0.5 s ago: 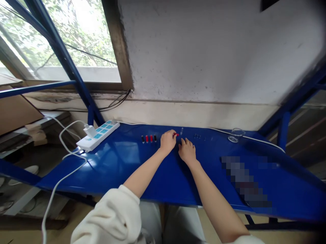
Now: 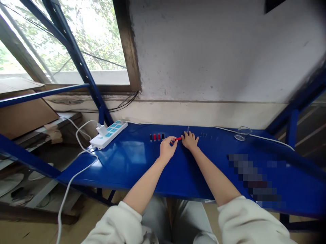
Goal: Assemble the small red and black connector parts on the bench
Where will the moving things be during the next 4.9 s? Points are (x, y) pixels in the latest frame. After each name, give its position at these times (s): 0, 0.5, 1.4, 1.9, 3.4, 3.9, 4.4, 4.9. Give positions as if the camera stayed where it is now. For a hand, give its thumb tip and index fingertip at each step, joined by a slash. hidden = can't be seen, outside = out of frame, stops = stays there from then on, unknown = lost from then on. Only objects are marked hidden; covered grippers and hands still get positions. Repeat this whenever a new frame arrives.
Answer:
red connector sleeve: (179, 139) (178, 138) (180, 139) (177, 139) hidden (169, 137) stops
translucent connector insert: (188, 129) (190, 127) (186, 137) hidden hidden hidden hidden hidden
left hand: (177, 141)/(177, 139) (177, 140)/(177, 138) (179, 141)/(178, 139) (175, 138)/(176, 134) (170, 136)/(171, 140) (174, 142)/(175, 146) (172, 142)/(172, 145) (172, 142)/(168, 132)
right hand: (183, 135)/(185, 132) (190, 131)/(189, 129) (188, 135)/(188, 136) (178, 142)/(178, 142) (174, 143)/(175, 141) (181, 142)/(179, 143) stops

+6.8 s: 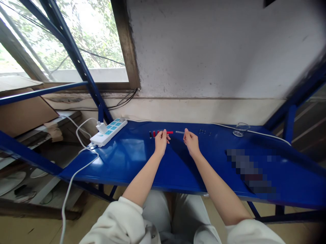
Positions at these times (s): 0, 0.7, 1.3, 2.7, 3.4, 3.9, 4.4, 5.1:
red connector sleeve: (170, 132) (173, 138) (184, 132) (183, 128) stops
black connector sleeve: (162, 133) (162, 133) (162, 133) hidden (170, 135) (174, 135) (171, 135) (167, 134)
translucent connector insert: (180, 132) (175, 134) hidden (187, 126) stops
left hand: (166, 130)/(169, 136) (173, 133)/(174, 136) (172, 137)/(174, 138) (168, 138)/(162, 127) (168, 136)/(170, 133) (174, 135)/(174, 133) (171, 133)/(172, 134) (171, 133)/(170, 133)
right hand: (186, 130)/(183, 138) (174, 139)/(174, 139) (183, 133)/(183, 135) (186, 132)/(187, 132) (182, 135)/(182, 139) (181, 132)/(181, 140) (180, 135)/(179, 137) (183, 138)/(181, 137)

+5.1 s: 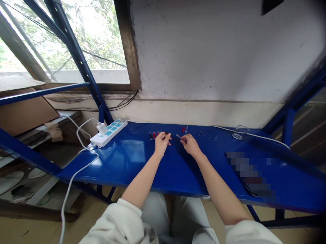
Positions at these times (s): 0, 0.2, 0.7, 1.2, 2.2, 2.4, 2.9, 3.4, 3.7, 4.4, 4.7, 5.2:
black connector sleeve: (167, 136) (168, 138) (174, 138) (182, 133) stops
red connector sleeve: (158, 135) (158, 135) (158, 135) (158, 135) (158, 135) (158, 135) (161, 136) (163, 136) (175, 137) stops
translucent connector insert: (178, 136) (189, 137) (187, 132) stops
translucent connector insert: hidden hidden hidden hidden hidden hidden hidden (166, 138) (168, 138) (173, 139) stops
left hand: (171, 134)/(170, 135) (173, 136)/(172, 136) (177, 139)/(177, 139) (183, 134)/(183, 135) (184, 136)/(181, 135) (180, 139)/(178, 135) (163, 138)/(158, 128) (162, 136)/(164, 134) (172, 136)/(173, 135) (171, 134)/(172, 137) (170, 133)/(171, 135) (173, 136)/(173, 135)
right hand: (182, 140)/(181, 139) (188, 137)/(188, 137) (186, 135)/(187, 136) (187, 135)/(187, 136) (187, 135)/(187, 136) (187, 136)/(189, 137) (183, 137)/(185, 143) (180, 136)/(183, 142) (181, 133)/(179, 142) (177, 136)/(177, 138) (176, 138)/(176, 137) (177, 139)/(174, 137)

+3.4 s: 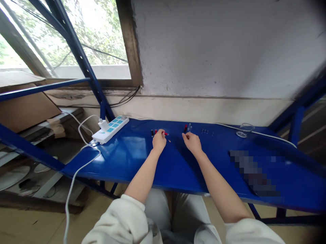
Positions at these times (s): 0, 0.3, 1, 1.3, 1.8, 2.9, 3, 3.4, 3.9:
red connector sleeve: (165, 134) (177, 134) (175, 133) (175, 134) (176, 134) (182, 137) (182, 135) (185, 132) (186, 131)
translucent connector insert: (168, 135) (170, 135) (176, 136) (178, 136) (178, 137) (190, 136) (189, 135) (190, 133) (190, 132)
left hand: (164, 133)/(166, 131) (175, 134)/(176, 133) (173, 131)/(174, 134) (173, 130)/(174, 132) (175, 133)/(175, 133) (184, 138)/(183, 138) (185, 136)/(183, 136) (186, 134)/(185, 134) (186, 134)/(185, 134)
right hand: (183, 133)/(185, 140) (184, 131)/(182, 139) (180, 134)/(179, 136) (179, 136)/(178, 135) (179, 137)/(176, 135) (190, 137)/(191, 139) stops

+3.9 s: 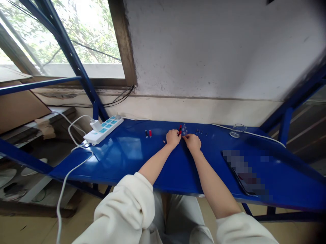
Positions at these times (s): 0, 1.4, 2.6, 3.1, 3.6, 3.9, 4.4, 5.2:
red connector sleeve: (150, 133) hidden (171, 136) (169, 134) (165, 134) (173, 139) (178, 135) (180, 137)
translucent connector insert: hidden hidden hidden hidden (175, 137) (188, 138) (186, 136) (186, 136)
left hand: (180, 134)/(179, 135) (156, 136)/(150, 127) (168, 134)/(170, 134) (167, 133)/(168, 133) (166, 132)/(166, 133) (176, 140)/(175, 139) (180, 137)/(179, 138) (172, 135)/(171, 132)
right hand: (184, 137)/(185, 137) (176, 137)/(177, 142) (176, 133)/(175, 142) (174, 136)/(173, 137) (180, 142)/(179, 141) (187, 141)/(188, 141) stops

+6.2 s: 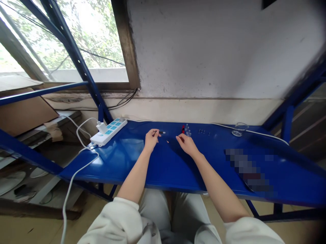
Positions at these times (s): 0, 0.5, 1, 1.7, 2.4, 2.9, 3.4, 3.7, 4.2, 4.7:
black connector sleeve: (159, 132) (169, 135) (169, 137) (168, 136) (167, 137) (162, 134) (180, 138) (181, 138) stops
translucent connector insert: (164, 132) hidden hidden (172, 138) (172, 137) (174, 138) (189, 138) stops
left hand: (159, 131)/(159, 131) (172, 136)/(171, 135) (171, 134)/(170, 137) (167, 132)/(167, 142) (166, 131)/(166, 139) (165, 131)/(165, 132) (183, 139)/(182, 139) (183, 141)/(182, 141) (181, 141)/(182, 136) (179, 140)/(180, 139)
right hand: (177, 137)/(178, 142) (178, 135)/(177, 142) (177, 135)/(176, 141) (175, 137)/(174, 141) (174, 139)/(172, 136) (177, 142)/(177, 141) (188, 141)/(189, 141) stops

